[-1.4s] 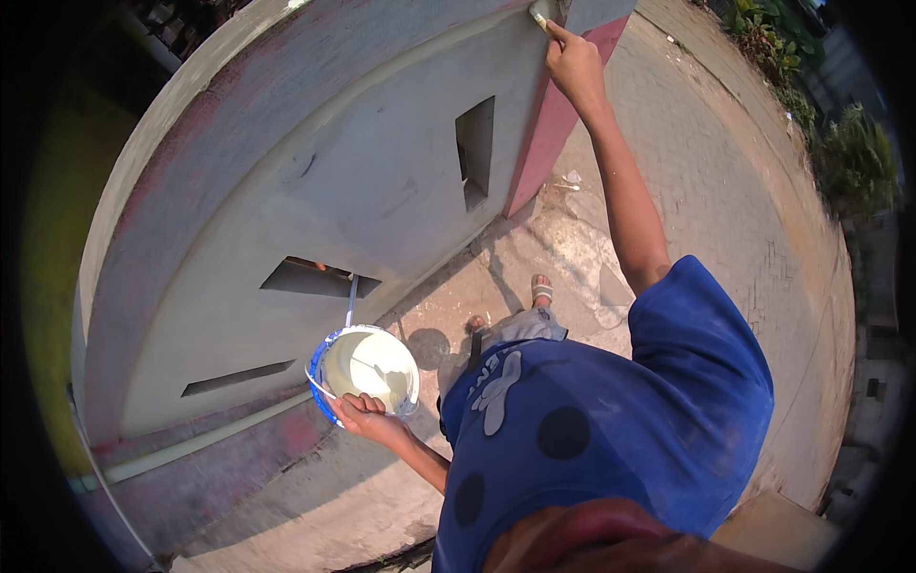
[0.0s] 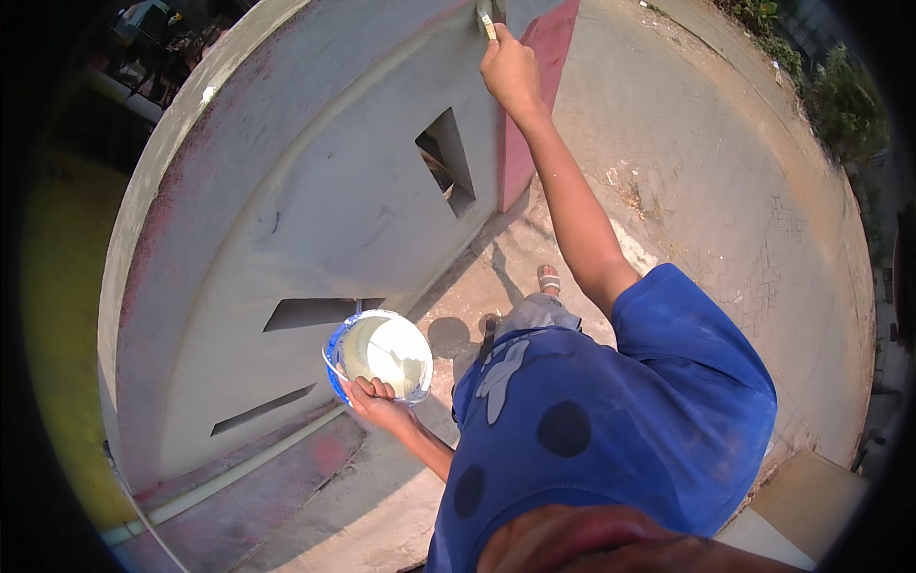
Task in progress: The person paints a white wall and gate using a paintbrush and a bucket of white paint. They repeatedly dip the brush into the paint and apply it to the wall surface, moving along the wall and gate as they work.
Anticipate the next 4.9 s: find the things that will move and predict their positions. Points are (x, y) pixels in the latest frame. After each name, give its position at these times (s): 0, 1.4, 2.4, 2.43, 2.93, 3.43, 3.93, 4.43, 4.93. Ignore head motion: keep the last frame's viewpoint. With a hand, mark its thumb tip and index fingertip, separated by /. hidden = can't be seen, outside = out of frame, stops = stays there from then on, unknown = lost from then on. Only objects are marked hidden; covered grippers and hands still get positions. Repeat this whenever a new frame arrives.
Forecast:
paintbrush with cream handle: (488, 24) (355, 136) (268, 259) (271, 238) (517, 60) (290, 246) (481, 51) (249, 277) (409, 81)
right hand: (495, 45)/(497, 32) (373, 147)/(365, 133) (282, 261)/(279, 257) (287, 245)/(284, 237) (507, 69)/(509, 61) (314, 237)/(310, 247) (480, 66)/(470, 70) (262, 270)/(265, 280) (408, 92)/(404, 101)

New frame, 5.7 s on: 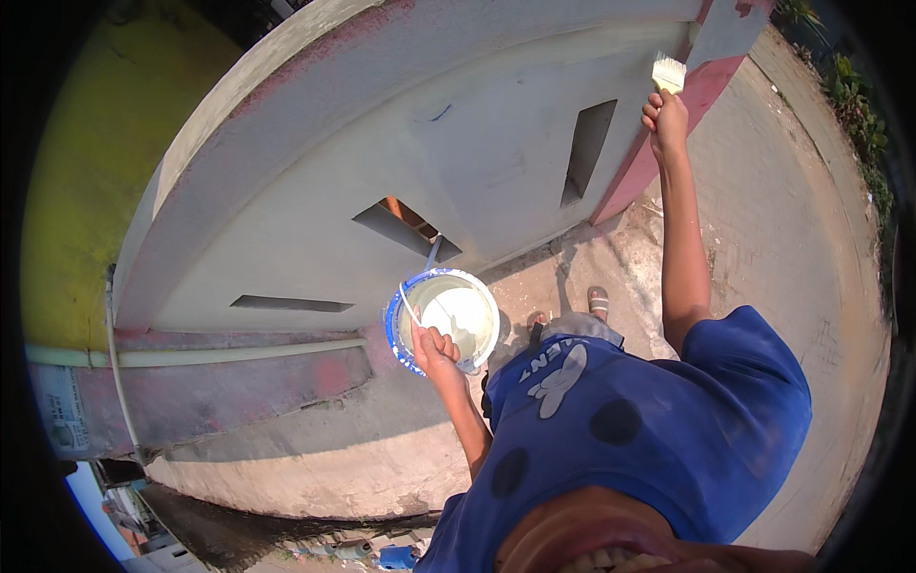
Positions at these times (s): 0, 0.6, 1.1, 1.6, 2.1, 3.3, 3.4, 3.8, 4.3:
paintbrush with cream handle: (667, 85) (472, 146) (656, 137) (614, 108) (537, 110) (692, 72) (685, 90) (703, 132) (721, 70)
blue-rimmed paint bucket: (442, 321) (468, 315) (516, 283) (521, 282) (536, 274) (494, 304) (496, 301) (503, 298) (498, 310)
left hand: (424, 328)/(418, 309) (438, 311)/(448, 315) (470, 299)/(479, 298) (477, 296)/(486, 306) (488, 284)/(497, 299) (467, 310)/(475, 304) (466, 308)/(474, 303) (470, 308)/(477, 302) (465, 314)/(473, 309)
right hand: (649, 89)/(643, 88) (483, 157)/(482, 162) (665, 145)/(654, 152) (625, 116)/(609, 121) (559, 113)/(544, 119) (699, 88)/(696, 83) (687, 110)/(688, 106) (665, 133)/(681, 151) (673, 67)/(694, 85)

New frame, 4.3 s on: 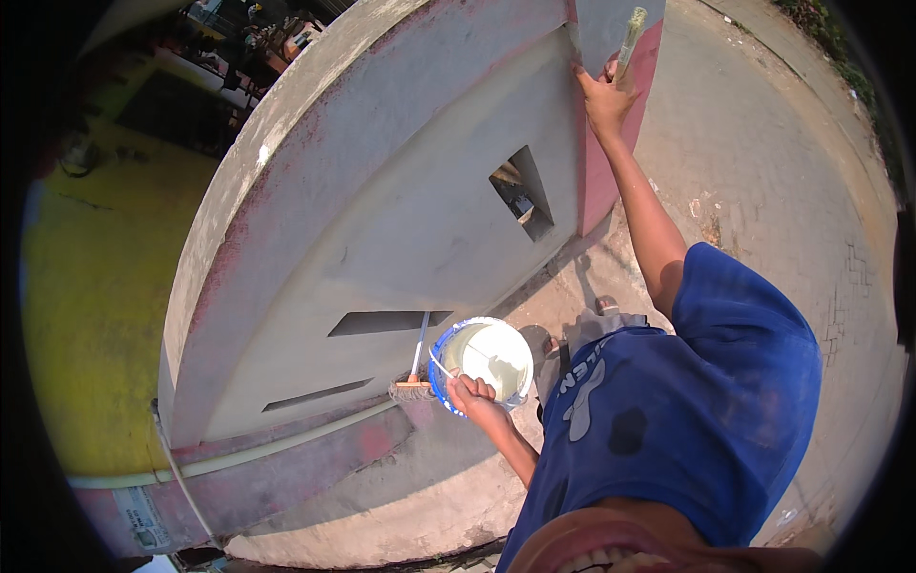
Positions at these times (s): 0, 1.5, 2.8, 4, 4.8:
paintbrush with cream handle: (627, 46) (613, 20) (489, 163) (484, 251) (439, 337)
blue-rimmed paint bucket: (481, 367) (495, 359) (460, 401) (463, 386) (477, 381)
left hand: (453, 379)/(459, 372) (462, 384)/(467, 376) (441, 424)/(446, 415) (455, 386)/(461, 395) (478, 372)/(478, 376)
right hand: (575, 66)/(605, 76) (560, 46)/(609, 27) (438, 216)/(496, 177) (471, 332)/(476, 274) (469, 399)/(462, 355)

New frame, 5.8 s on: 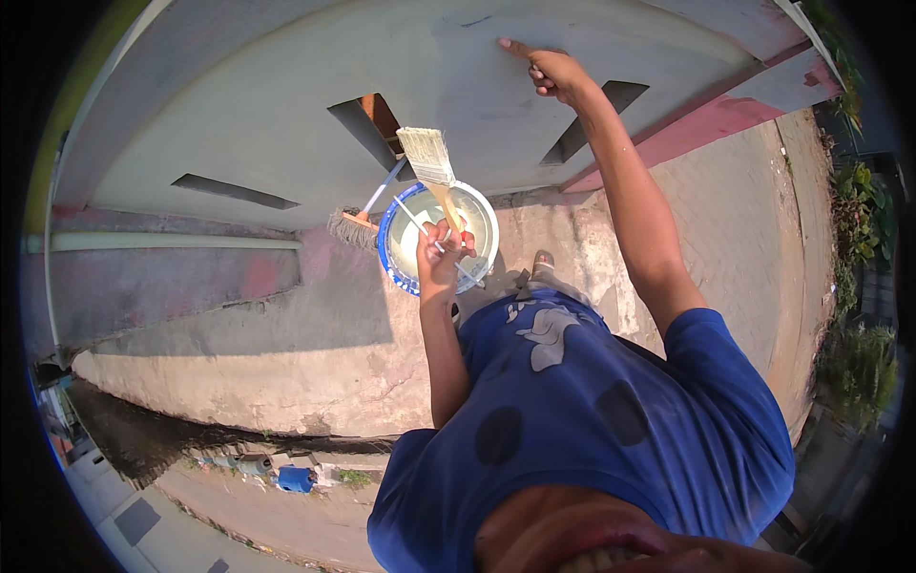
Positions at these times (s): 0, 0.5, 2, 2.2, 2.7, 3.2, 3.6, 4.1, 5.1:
paintbrush with cream handle: (435, 178) (431, 177) (418, 192) (418, 192) (426, 190) (436, 194) (442, 186) (383, 199) (405, 219)
blue-rimmed paint bucket: (438, 238) (431, 236) (489, 233) (490, 232) (491, 228) (489, 229) (475, 238) (432, 229) (456, 254)
left hand: (460, 231)/(440, 240) (450, 232)/(431, 240) (480, 236)/(463, 256) (479, 237)/(463, 256) (482, 233)/(469, 255) (485, 234)/(473, 255) (481, 232)/(465, 250) (433, 243)/(415, 259) (457, 261)/(441, 280)
right hand: (502, 45)/(522, 67) (555, 88)/(575, 77) (582, 123)/(585, 87) (577, 130)/(577, 91) (537, 150)/(540, 118) (478, 110)/(501, 139) (461, 97)/(493, 115) (541, 106)/(552, 95) (540, 117)/(549, 105)

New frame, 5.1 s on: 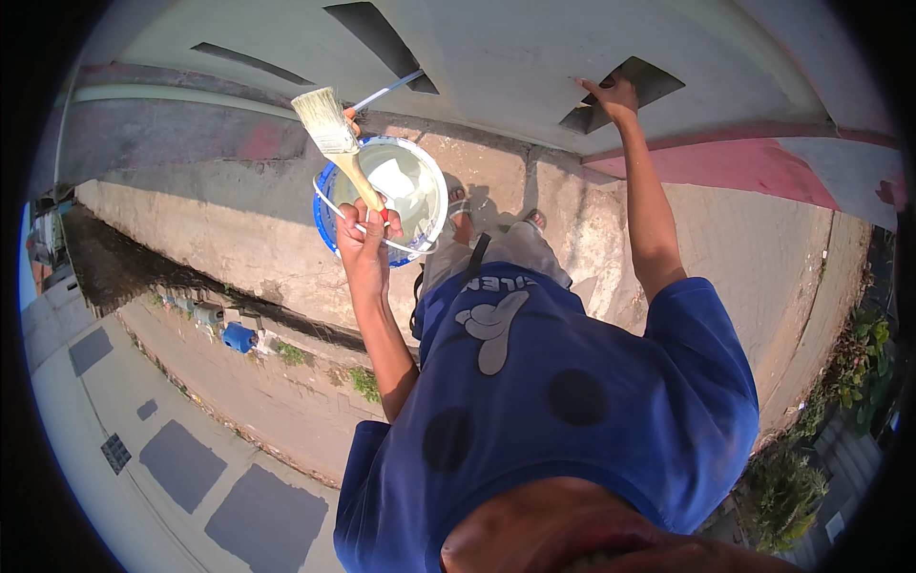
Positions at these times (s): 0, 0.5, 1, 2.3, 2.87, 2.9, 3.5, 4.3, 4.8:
paintbrush with cream handle: (339, 149) (415, 121) outside (317, 6) outside outside outside outside (770, 125)
blue-rimmed paint bucket: (381, 201) (397, 190) (384, 176) (377, 158) (415, 142) (416, 140) (427, 132) (430, 133) (475, 128)
left hand: (374, 210)/(357, 222) (425, 180)/(410, 179) (404, 174)/(404, 167) (382, 152)/(377, 155) (402, 144)/(409, 142) (402, 143)/(409, 141) (425, 131)/(424, 132) (424, 126)/(415, 132) (454, 121)/(446, 124)
right hand: (580, 83)/(600, 76) (428, 158)/(415, 169) (414, 5)/(399, 24) (337, 16)/(333, 34) outside/(330, 19) outside/(326, 21) (339, 19)/(342, 43) (508, 5)/(491, 26) (766, 144)/(751, 144)

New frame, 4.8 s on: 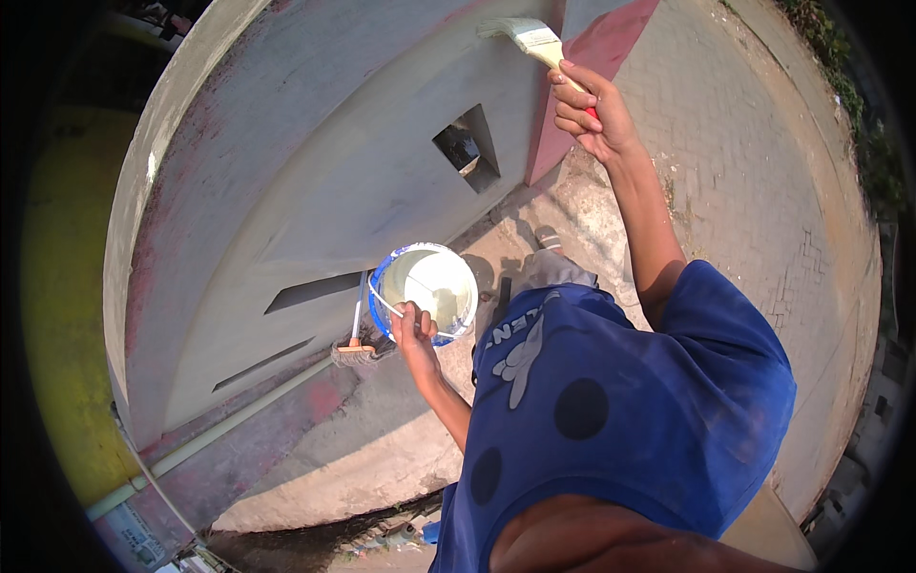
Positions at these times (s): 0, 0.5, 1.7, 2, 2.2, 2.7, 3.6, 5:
paintbrush with cream handle: (544, 50) (553, 48) (435, 294) (452, 289) (449, 300) (437, 302) (492, 336) (749, 202)
blue-rimmed paint bucket: (424, 294) (437, 293) (430, 304) (431, 321) (425, 328) (421, 323) (460, 319) (749, 167)
left hand: (408, 305)/(406, 311) (419, 300)/(418, 306) (433, 313)/(435, 295) (443, 315)/(442, 294) (442, 317)/(440, 294) (435, 316)/(434, 291) (464, 320)/(458, 296) (759, 160)/(761, 167)
right hand: (561, 67)/(555, 84) (575, 78)/(563, 82) (452, 303)/(454, 296) (466, 314)/(467, 305) (465, 317)/(466, 309) (470, 315)/(463, 302) (505, 341)/(496, 321) (751, 222)/(751, 211)

